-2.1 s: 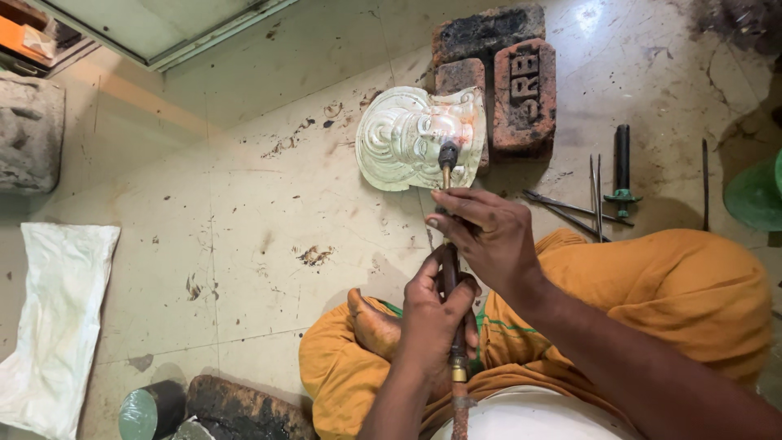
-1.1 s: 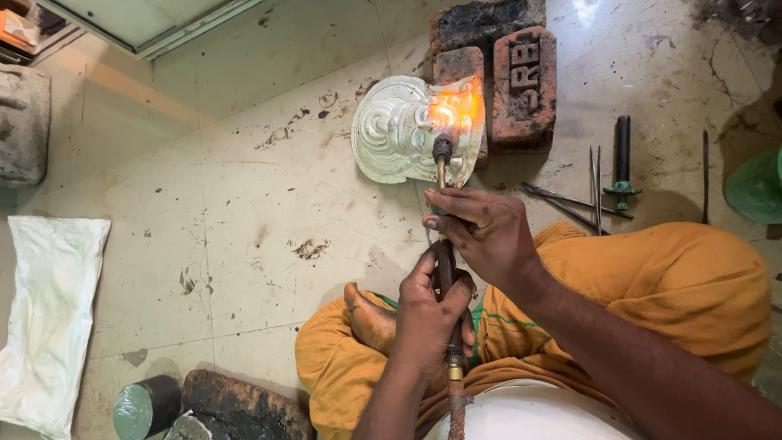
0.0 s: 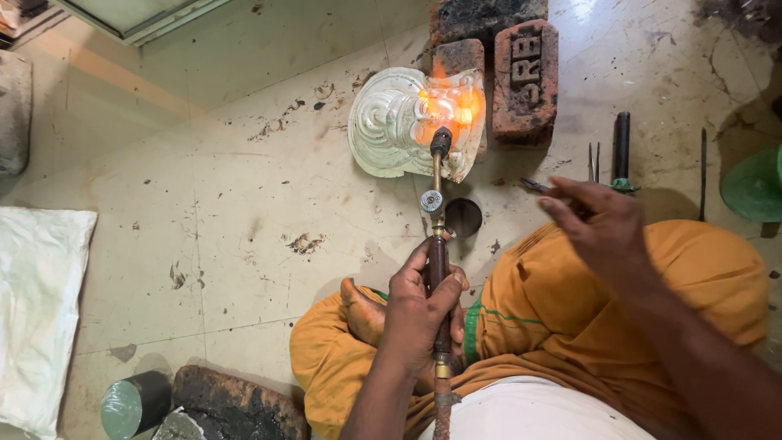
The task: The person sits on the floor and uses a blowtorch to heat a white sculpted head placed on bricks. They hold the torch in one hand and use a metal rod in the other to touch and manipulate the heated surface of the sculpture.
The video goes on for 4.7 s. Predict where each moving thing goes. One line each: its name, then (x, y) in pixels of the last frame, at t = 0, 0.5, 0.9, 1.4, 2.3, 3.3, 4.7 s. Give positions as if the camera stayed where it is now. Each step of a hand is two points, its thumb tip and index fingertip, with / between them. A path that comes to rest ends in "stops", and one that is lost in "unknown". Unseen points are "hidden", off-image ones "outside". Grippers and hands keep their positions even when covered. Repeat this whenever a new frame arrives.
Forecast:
thin metal rod with looped end: (703, 199) (703, 199) (703, 199) (703, 199) (689, 190) (410, 137) (630, 110)
left hand: (461, 275)/(450, 241) (454, 284)/(443, 244) (452, 283)/(445, 242) (455, 283)/(446, 245) (453, 276)/(446, 237) (463, 281)/(458, 275) (443, 291)/(445, 258)
right hand: (548, 204)/(552, 180) (635, 184)/(626, 170) (589, 216)/(582, 199) (676, 224)/(678, 221) (701, 218)/(690, 221) (418, 224)/(420, 192) (732, 173)/(713, 174)

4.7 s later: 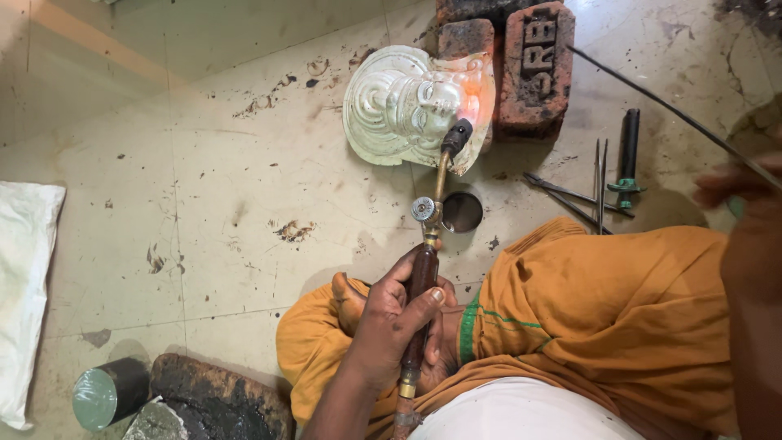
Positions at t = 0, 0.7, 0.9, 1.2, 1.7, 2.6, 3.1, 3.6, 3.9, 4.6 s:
thin metal rod with looped end: (703, 130) (592, 149) (584, 151) (581, 160) stops
right hand: (741, 182)/(721, 181) (615, 152)/(603, 154) (599, 157)/(587, 158) (588, 157)/(577, 157) (585, 156)/(575, 157) (587, 151)/(578, 150) (587, 152)/(578, 154) (589, 155)/(578, 157) (584, 157)/(574, 157) (590, 155)/(580, 157)

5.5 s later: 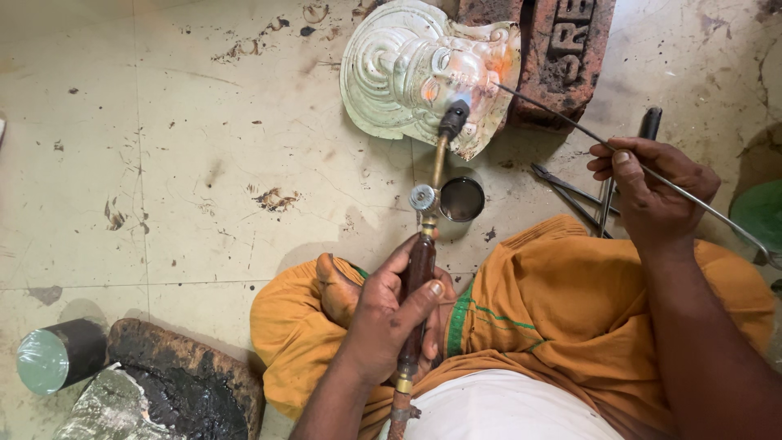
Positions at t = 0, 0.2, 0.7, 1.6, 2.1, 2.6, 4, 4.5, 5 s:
brass blowtorch with brown handle: (426, 242) (404, 223) (419, 192) (424, 230) stops
left hand: (440, 284)/(439, 243) (417, 261)/(409, 214) (431, 222)/(436, 204) (430, 269)/(438, 226) (423, 265)/(429, 225) (427, 267)/(434, 223) stops
right hand: (622, 149)/(612, 148) (632, 149)/(623, 147) (644, 154)/(643, 144) (631, 153)/(613, 154) (631, 153)/(616, 152) (632, 151)/(616, 152) stops

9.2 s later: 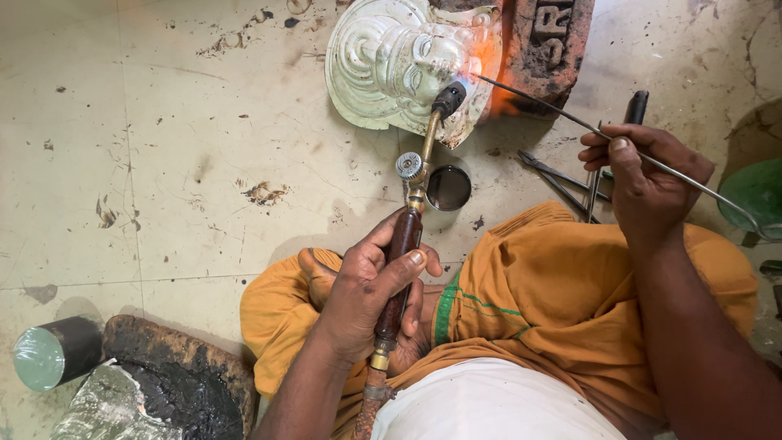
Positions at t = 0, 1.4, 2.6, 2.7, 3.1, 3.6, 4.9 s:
thin metal rod with looped end: (624, 147) (638, 186) (617, 172) (617, 171) (618, 172) (618, 172) (622, 165)
right hand: (621, 135)/(607, 134) (638, 186)/(627, 179) (618, 165)/(607, 164) (617, 165)/(606, 163) (618, 167)/(609, 163) (618, 166)/(608, 162) (630, 163)/(621, 161)

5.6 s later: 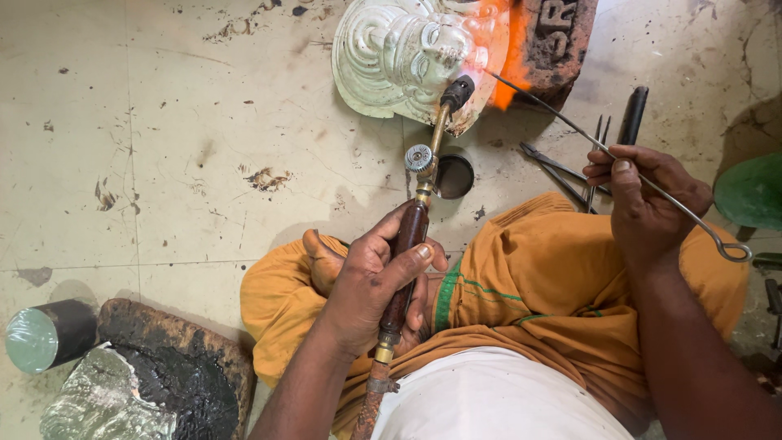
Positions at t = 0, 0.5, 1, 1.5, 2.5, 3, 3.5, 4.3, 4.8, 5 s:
brass blowtorch with brown handle: (419, 207) (420, 205) (418, 203) (418, 191) (416, 196) (416, 197) (416, 198) (422, 169) (414, 192) (416, 194)
left hand: (427, 249)/(431, 207) (426, 249)/(431, 209) (425, 247)/(430, 210) (426, 228)/(433, 194) (426, 235)/(432, 199) (423, 238)/(429, 199) (426, 238)/(433, 200) (433, 204)/(439, 176) (422, 230)/(428, 196) (424, 234)/(428, 196)

